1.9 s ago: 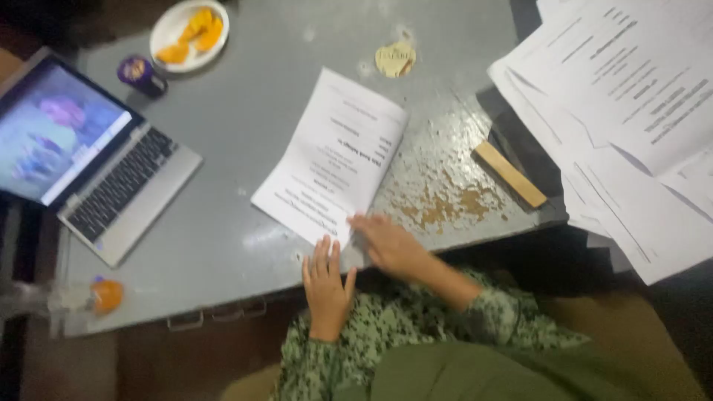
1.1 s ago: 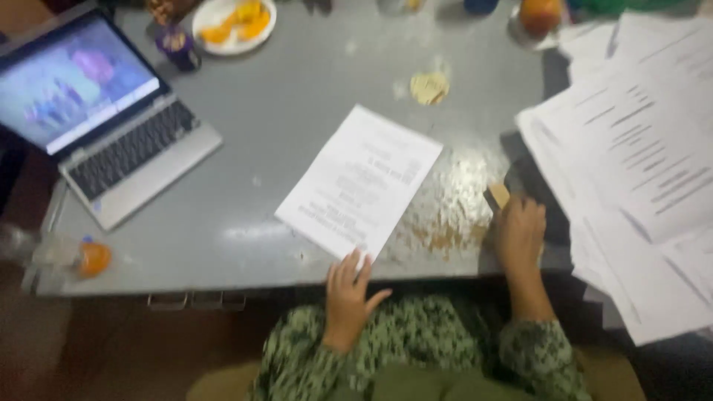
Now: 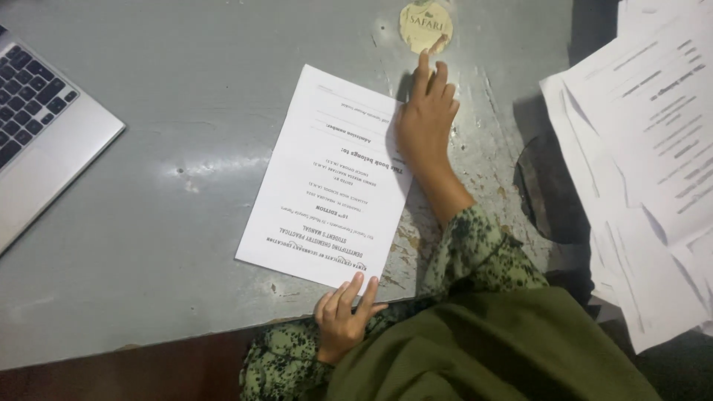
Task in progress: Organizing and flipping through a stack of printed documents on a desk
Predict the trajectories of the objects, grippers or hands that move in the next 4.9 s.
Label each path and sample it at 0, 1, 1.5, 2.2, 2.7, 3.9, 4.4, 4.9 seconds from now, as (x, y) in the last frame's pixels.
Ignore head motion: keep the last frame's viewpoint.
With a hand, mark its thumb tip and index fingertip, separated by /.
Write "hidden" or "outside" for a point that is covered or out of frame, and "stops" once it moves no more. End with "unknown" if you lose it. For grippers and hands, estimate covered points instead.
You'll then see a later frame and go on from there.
folded white printed booklet: (331, 180) (354, 193) (346, 180) (353, 185) (321, 214) (317, 214) (325, 239) (326, 234)
wooden block eraser: hidden (420, 301) (462, 199) (500, 173) (456, 247) hidden (476, 295) hidden
left hand: (388, 303)/(375, 280) (391, 312)/(377, 290) (390, 304)/(382, 279) (391, 300)/(386, 279) (425, 273)/(412, 249) (391, 243)/(385, 215) (400, 269)/(390, 239) (406, 275)/(391, 245)
right hand: (411, 101)/(423, 54) (370, 288)/(363, 274) (430, 181)/(417, 163) (461, 134)/(460, 132) (430, 230)/(429, 207) (416, 240)/(399, 221) (459, 303)/(439, 278) (394, 218)/(380, 197)

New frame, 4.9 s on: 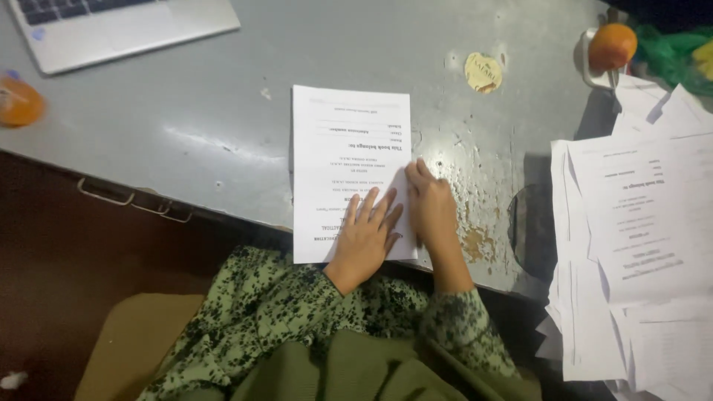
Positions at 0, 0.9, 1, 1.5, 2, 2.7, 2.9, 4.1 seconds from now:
folded white printed booklet: (353, 174) (361, 173) (362, 165) (366, 164) (368, 164) (368, 174) stops
wooden block eraser: hidden hidden hidden (385, 100) (390, 137) (459, 125) (433, 181) hidden
left hand: (402, 234)/(401, 205) (403, 242)/(399, 225) (398, 237)/(391, 225) (395, 233)/(395, 196) (399, 232)/(402, 198) (399, 236)/(403, 204) (395, 238)/(384, 186) (391, 230)/(384, 188)
right hand: (410, 188)/(405, 168) (386, 136)/(375, 118) (354, 171)/(340, 158) (366, 109)/(362, 89) (374, 146)/(369, 124) (443, 122)/(443, 104) (424, 163)/(417, 186) (420, 171)/(412, 189)

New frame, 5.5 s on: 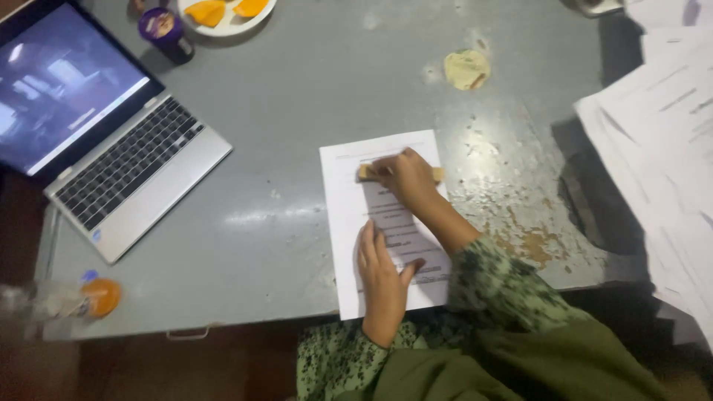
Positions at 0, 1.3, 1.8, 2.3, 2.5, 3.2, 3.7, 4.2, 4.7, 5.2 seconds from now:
folded white printed booklet: (388, 223) (393, 231) (394, 230) (394, 230) (392, 225) (389, 219) (384, 204) (382, 204) (423, 272) (429, 255)
wooden block eraser: (401, 174) (434, 138) (442, 154) (460, 151) (457, 194) (444, 126) (470, 203) (504, 300) (609, 223) (586, 214)
left hand: (426, 260)/(379, 228) (435, 230)/(399, 204) (440, 226)/(397, 206) (443, 222)/(420, 194) (441, 220)/(422, 189) (437, 212)/(416, 184) (421, 194)/(410, 170) (423, 199)/(413, 176) (496, 314)/(462, 260) (393, 291)/(405, 279)
right hand: (376, 177)/(382, 180) (411, 141)/(412, 125) (434, 151)/(433, 150) (447, 149)/(450, 143) (445, 203)/(437, 197) (434, 126)/(427, 121) (448, 236)/(438, 231) (492, 315)/(481, 300) (550, 224)/(557, 201) (503, 285)/(497, 276)

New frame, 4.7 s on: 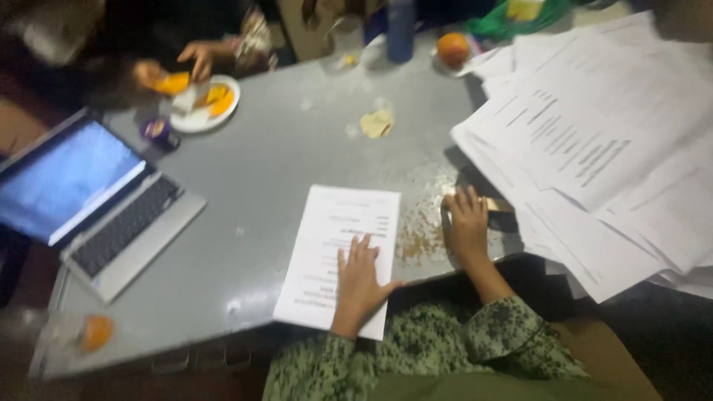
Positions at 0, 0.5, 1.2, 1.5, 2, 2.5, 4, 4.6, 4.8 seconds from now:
folded white printed booklet: (342, 260) (334, 257) (257, 293) (230, 291) (106, 305) (66, 299) (146, 251) stops
wooden block eraser: (486, 205) (470, 202) stops
bunch of large printed sheets: (585, 128) (585, 128) (585, 128) hidden hidden hidden (625, 143) (435, 170) (336, 222)
left hand: (407, 287)/(378, 250) (333, 290)/(340, 278) (242, 285)/(253, 309) (260, 290)/(252, 284) (140, 312)/(123, 307) (190, 295)/(176, 280) unknown
right hand: (450, 216)/(447, 197) (410, 263)/(405, 257) (357, 310)/(338, 303) (330, 305)/(298, 313) (222, 294)/(200, 296) (182, 307)/(165, 299) (592, 206)/(593, 190) (441, 247)/(436, 244) (415, 274)/(405, 271)

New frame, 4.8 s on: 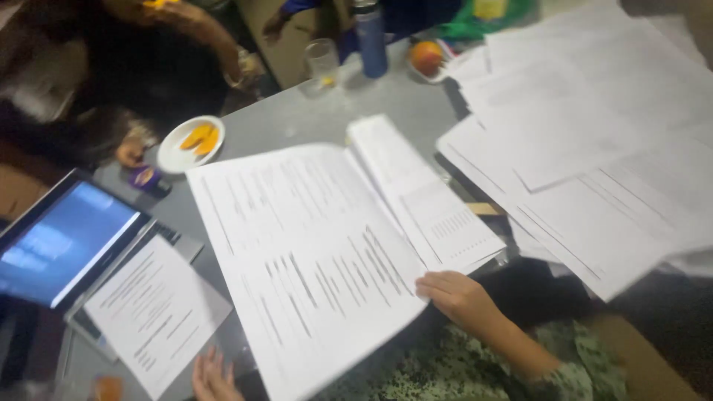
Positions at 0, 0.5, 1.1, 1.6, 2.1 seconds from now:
bunch of large printed sheets: (340, 251) (331, 291) (332, 287) (336, 281) (338, 281)
left hand: (202, 371)/(197, 356) (252, 350)/(221, 341) (367, 295)/(352, 258) (371, 293)/(357, 265) (372, 294)/(358, 266)
right hand: (428, 294)/(418, 291) (416, 274)/(418, 233) (430, 246)/(414, 234) stops

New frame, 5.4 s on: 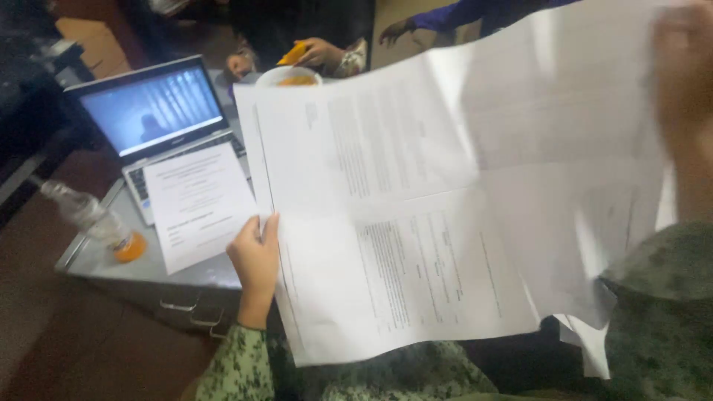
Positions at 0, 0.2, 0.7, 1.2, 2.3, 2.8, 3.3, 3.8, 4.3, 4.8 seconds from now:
bunch of large printed sheets: (457, 189) (424, 203) (414, 253) (404, 258) (383, 231) stops
left hand: (274, 218)/(265, 231) (298, 238)/(296, 253) (343, 278)/(332, 272) (351, 303)/(342, 293) (378, 289)/(375, 291) (375, 305)/(373, 289) (379, 316)/(377, 287) (375, 320)/(379, 292) (375, 314)/(380, 289) (375, 311)/(378, 289)

